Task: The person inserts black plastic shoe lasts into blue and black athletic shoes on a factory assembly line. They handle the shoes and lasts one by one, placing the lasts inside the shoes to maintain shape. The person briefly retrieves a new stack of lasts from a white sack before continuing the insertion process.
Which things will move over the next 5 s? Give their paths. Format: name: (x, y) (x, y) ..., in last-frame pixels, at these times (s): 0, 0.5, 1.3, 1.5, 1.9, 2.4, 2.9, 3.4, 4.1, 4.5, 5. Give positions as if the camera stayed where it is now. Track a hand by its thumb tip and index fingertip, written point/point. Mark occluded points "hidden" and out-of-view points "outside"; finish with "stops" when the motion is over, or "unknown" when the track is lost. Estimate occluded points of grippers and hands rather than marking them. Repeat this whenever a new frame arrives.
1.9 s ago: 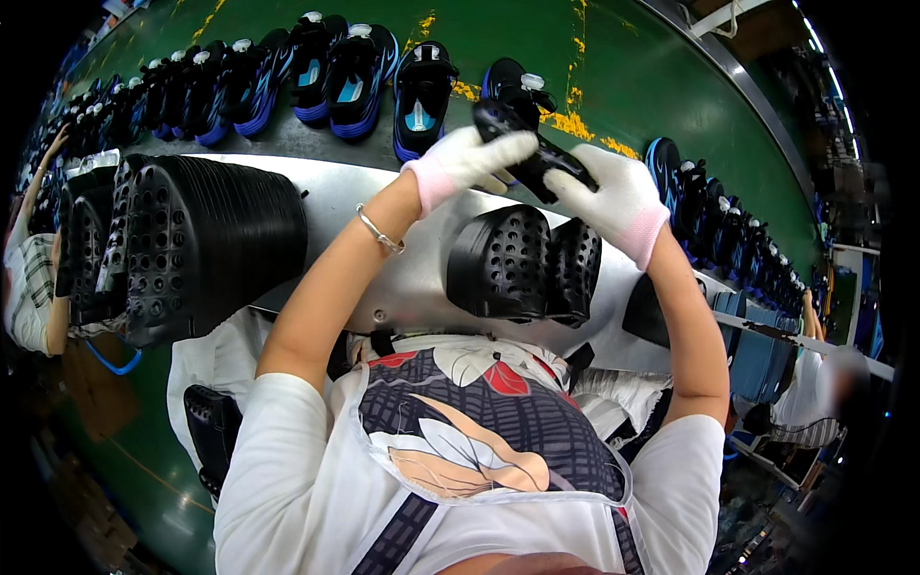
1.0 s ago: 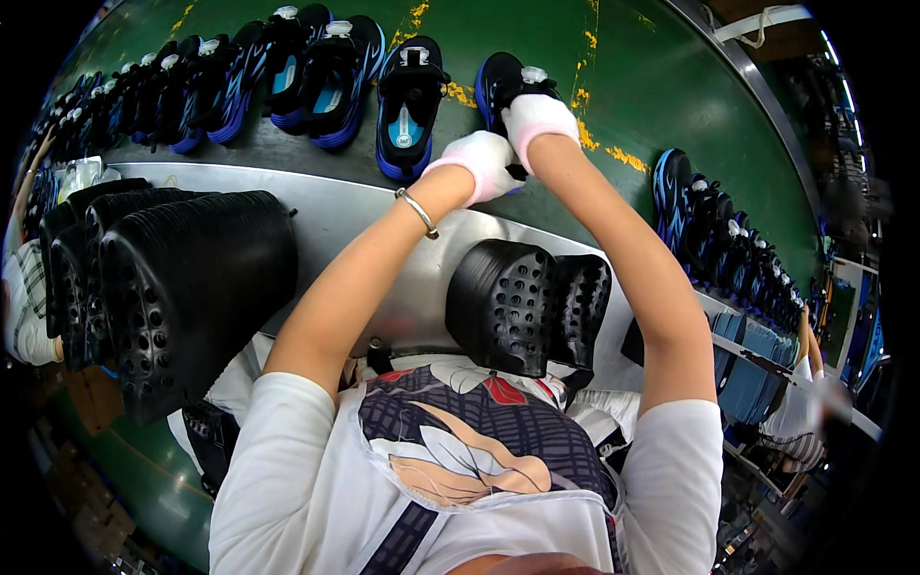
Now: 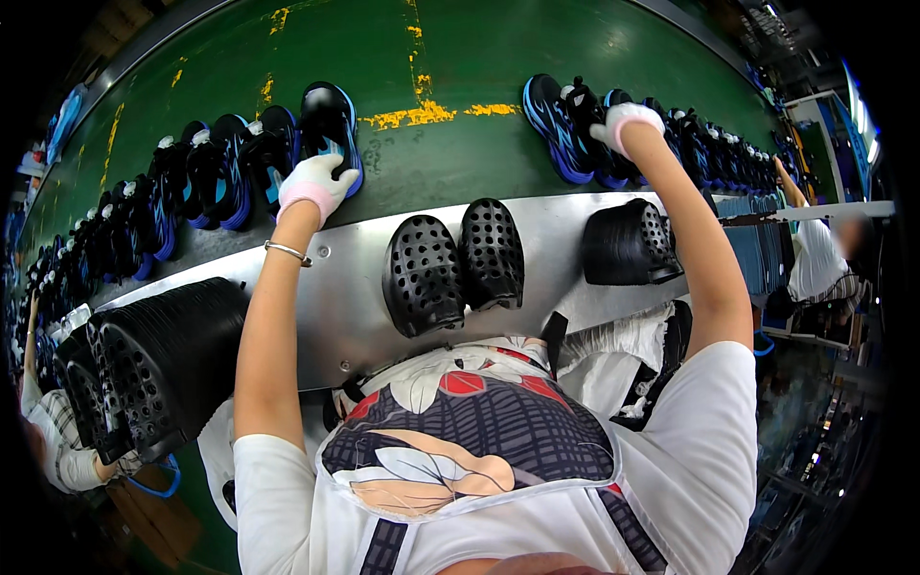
black and blue athletic shoe: (331, 134) (326, 138) (302, 144) (289, 153) (261, 171) stops
black and blue athletic shoe: (555, 126) (454, 123) (348, 148) (348, 148) (348, 148) (348, 148) (354, 126) (344, 130) (331, 129) (331, 130) (281, 159)
black and blue athletic shoe: (594, 132) (501, 114) (394, 124) stops
black perforated plastic shoe last: (425, 270) (425, 270) (425, 264) (427, 255) (428, 257) (355, 187) (372, 134) hidden hidden hidden hidden
black perforated plastic shoe last: hidden hidden hidden hidden hidden hidden (489, 257) (489, 257) (489, 257) (483, 248) (478, 236)
left hand: (356, 172)/(336, 172) (359, 172)/(340, 173) (337, 169)/(317, 149) (339, 170)/(325, 158) (367, 178)/(366, 173) (308, 136)/(334, 134) (399, 172)/(388, 160) (395, 172)/(384, 173) (378, 166)/(363, 167) (363, 153)/(346, 154) (402, 143)/(391, 146)
right hand: (593, 130)/(618, 127) (496, 110)/(509, 105) (455, 313)/(464, 280) (449, 298)/(460, 265) (464, 312)/(472, 261) (362, 228)/(385, 187) (387, 129)/(414, 121) (374, 135)/(374, 130) (344, 131)/(361, 123) (503, 277)/(507, 237) (536, 275)/(525, 229)

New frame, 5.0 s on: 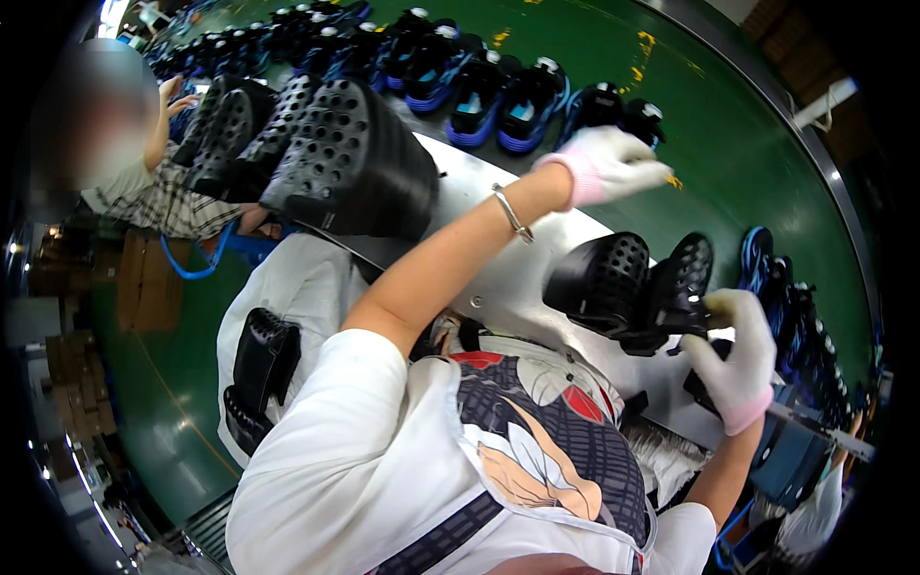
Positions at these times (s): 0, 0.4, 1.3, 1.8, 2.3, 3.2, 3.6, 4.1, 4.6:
black and blue athletic shoe: (589, 115) (589, 115) (589, 115) (589, 115) (589, 115) (558, 123) (560, 127) (555, 135) (553, 118)
black and blue athletic shoe: (640, 126) (640, 126) (629, 137) (622, 140) (617, 142) (600, 122) stops
black perforated plastic shoe last: (681, 285) (649, 185) (651, 157) hidden hidden hidden hidden hidden hidden
left hand: (667, 182)/(644, 178) (656, 153)/(664, 179) (639, 202)/(641, 192) (627, 211)/(616, 202) (593, 123)/(579, 114) (554, 125)/(543, 123) (549, 126)/(544, 124) (542, 120)/(535, 118) (552, 119)/(524, 110)
right hand: (693, 344)/(711, 304) (662, 241)/(681, 209) (667, 160)/(683, 176) (620, 145)/(632, 157) (628, 137)/(637, 147) (572, 121)/(582, 122) (587, 133)/(584, 126) (573, 125)/(576, 124) (656, 177)/(664, 178)

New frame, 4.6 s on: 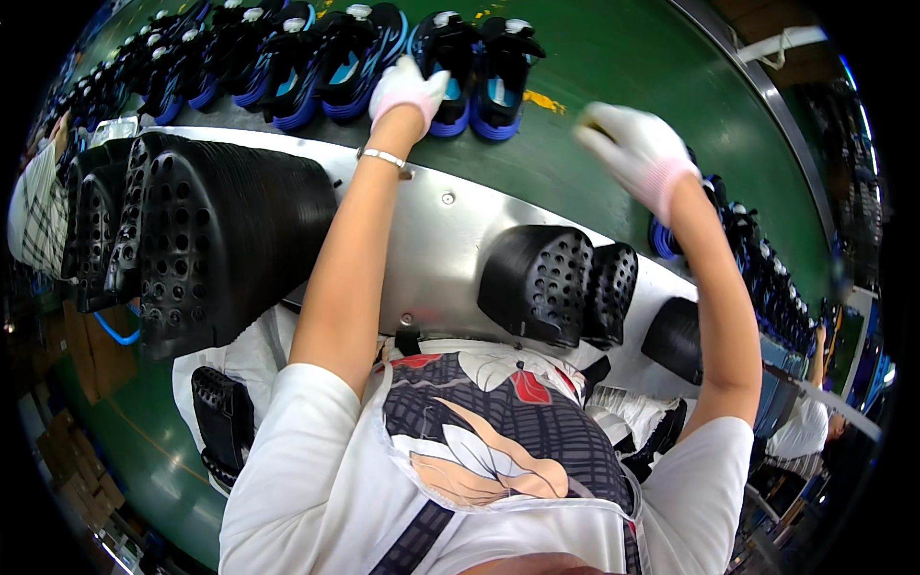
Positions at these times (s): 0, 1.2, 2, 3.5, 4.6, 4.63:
black and blue athletic shoe: (446, 72) (385, 60) stops
black and blue athletic shoe: (667, 223) (545, 106) (551, 116) (504, 78) (489, 76) (490, 76)
black and blue athletic shoe: hidden (591, 130) (560, 125) stops
black perforated plastic shoe last: (558, 285) (558, 285) (566, 271) (532, 92) hidden hidden
left hand: (444, 75)/(410, 69) (493, 147)/(494, 133) (500, 150)/(504, 138) (541, 153)/(535, 132) (506, 139)/(496, 115) (504, 138)/(494, 113)
right hand: (581, 133)/(590, 128) (570, 111)/(583, 110) (555, 314)/(579, 292) (553, 101)/(566, 97) (511, 84)/(518, 83) (519, 90)/(528, 91)

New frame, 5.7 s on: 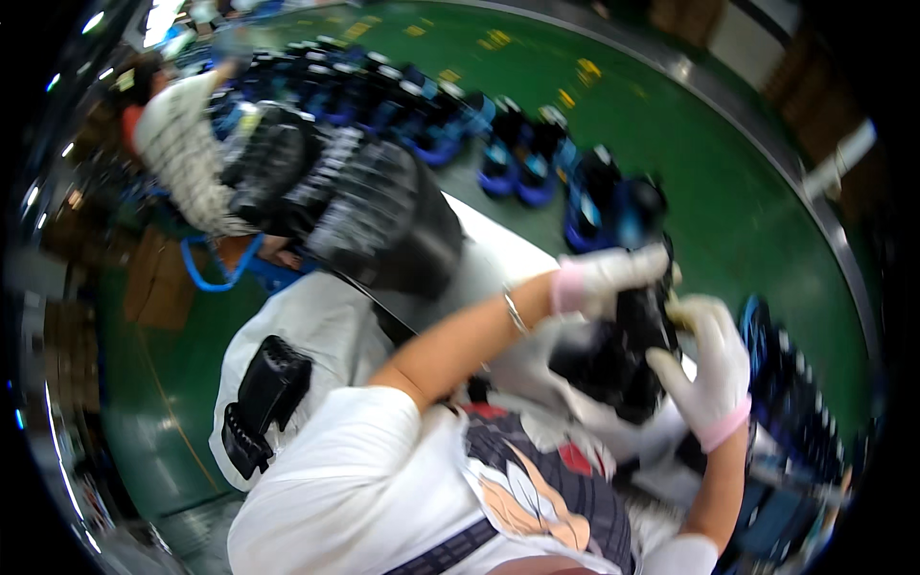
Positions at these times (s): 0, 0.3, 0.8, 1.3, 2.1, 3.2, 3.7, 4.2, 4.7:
black and blue athletic shoe: (589, 198) (589, 198) (589, 198) (589, 198) (589, 198) (577, 205) (562, 202) (556, 184) (556, 184)
black and blue athletic shoe: (640, 213) (640, 213) (640, 213) (620, 203) (612, 202) (603, 195) stops
black and blue athletic shoe: (756, 338) (756, 338) (756, 338) (756, 338) (756, 338) (756, 338) (756, 338) (756, 338) (645, 240)
black and blue athletic shoe: (769, 383) (769, 383) (769, 383) (769, 383) (769, 383) (769, 383) (769, 383) (738, 352) (667, 272)
black perforated plastic shoe last: (647, 305) (632, 258) (644, 255) (627, 225) hidden hidden hidden hidden hidden
left hand: (654, 250)/(672, 275) (638, 236)/(640, 230) (623, 272)/(624, 238) (633, 275)/(624, 270) (623, 275)/(615, 271) (569, 208)/(559, 204) (556, 193)/(539, 187) (587, 233)/(591, 216) (585, 278)/(591, 268)
right hand: (659, 355)/(676, 311) (645, 296)/(662, 274) (655, 271)/(675, 284) (637, 226)/(658, 238) (611, 216)/(613, 220) (580, 208)/(597, 212) (623, 229)/(631, 239) (735, 341)/(750, 350) (658, 250)/(669, 259)

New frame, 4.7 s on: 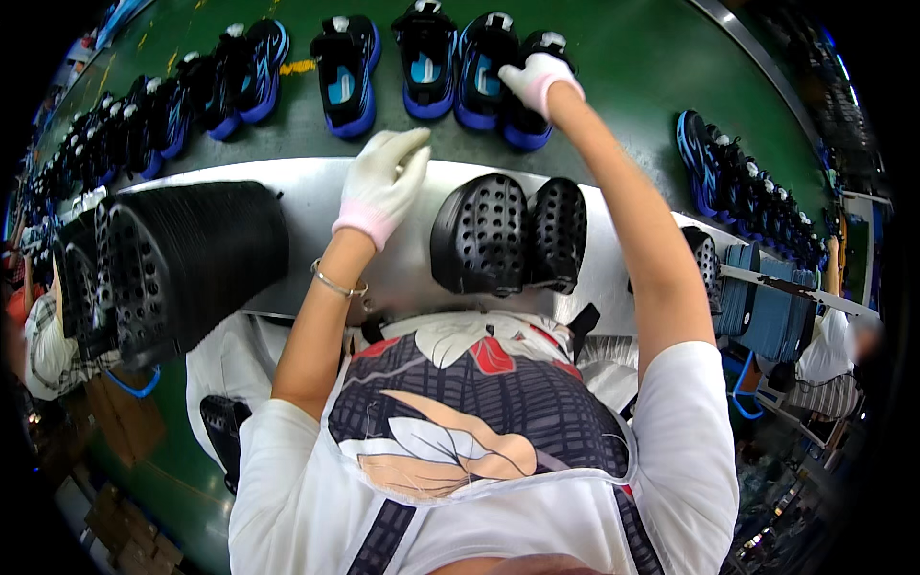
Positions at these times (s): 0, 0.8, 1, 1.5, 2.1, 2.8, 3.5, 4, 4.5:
black and blue athletic shoe: (484, 70) (469, 56) (469, 56) (469, 56) (458, 58) (448, 65) (439, 60) (401, 59) (401, 59)
black and blue athletic shoe: (535, 91) (517, 82) stops
black perforated plastic shoe last: (492, 233) (495, 233) (463, 206) (450, 110) (473, 58) hidden hidden hidden hidden
black perforated plastic shoe last: hidden hidden hidden hidden (569, 253) (569, 253) (548, 222) (510, 138) (485, 105)
left hand: (422, 152)/(425, 135) (434, 146)/(433, 128) (436, 98)/(489, 117) (426, 61)/(437, 60) (495, 116)/(487, 108) (484, 122)/(469, 118) (442, 107)/(437, 73) (449, 68)/(525, 108) (472, 86)/(480, 84)
right hand: (508, 74)/(528, 78) (521, 283)/(536, 243) (516, 270)/(532, 209) (475, 137)/(498, 127) (482, 67)/(503, 70) (478, 83)/(471, 68) (535, 274)/(551, 249) (536, 230)/(557, 175) (506, 144)/(537, 140)

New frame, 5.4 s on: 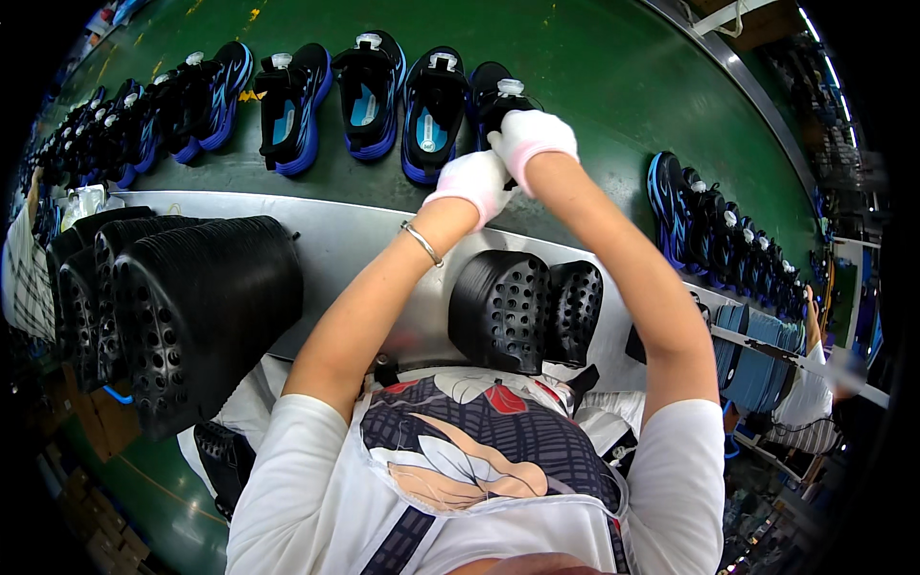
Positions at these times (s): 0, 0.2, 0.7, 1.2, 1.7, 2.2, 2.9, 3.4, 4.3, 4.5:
black and blue athletic shoe: (433, 115) (433, 115) (433, 115) (433, 115) (433, 115) (387, 111) (382, 108) (374, 122) stops
black and blue athletic shoe: (499, 112) (496, 113) (490, 114) (479, 125) (469, 125) (434, 137) stops
black and blue athletic shoe: (666, 206) (666, 206) (666, 206) (666, 206) (615, 172) (523, 144) (509, 133) (509, 133) (498, 131) (497, 129)
black and blue athletic shoe: (694, 220) (694, 220) (694, 220) (689, 217) (649, 181) (575, 156) (561, 151) stops
black perforated plastic shoe last: hidden hidden hidden (510, 292) (510, 292) (510, 292) (505, 275) (501, 203) (532, 145) hidden
left hand: (520, 183)/(507, 175) (510, 185)/(496, 180) (503, 186)/(488, 175) (493, 177)/(474, 162) (481, 171)/(467, 155) (456, 112)/(423, 108) (440, 97)/(407, 78) (507, 143)/(530, 157) (520, 193)/(512, 176) (520, 191)/(509, 179)
right hand: (499, 137)/(520, 141) (498, 136)/(504, 134) (494, 132)/(493, 123) (670, 178)/(684, 181) (641, 180)/(652, 179) (565, 145)/(576, 146) (516, 344)/(530, 310) (536, 281)/(554, 220) (536, 134)/(554, 133) (513, 136)/(531, 142)

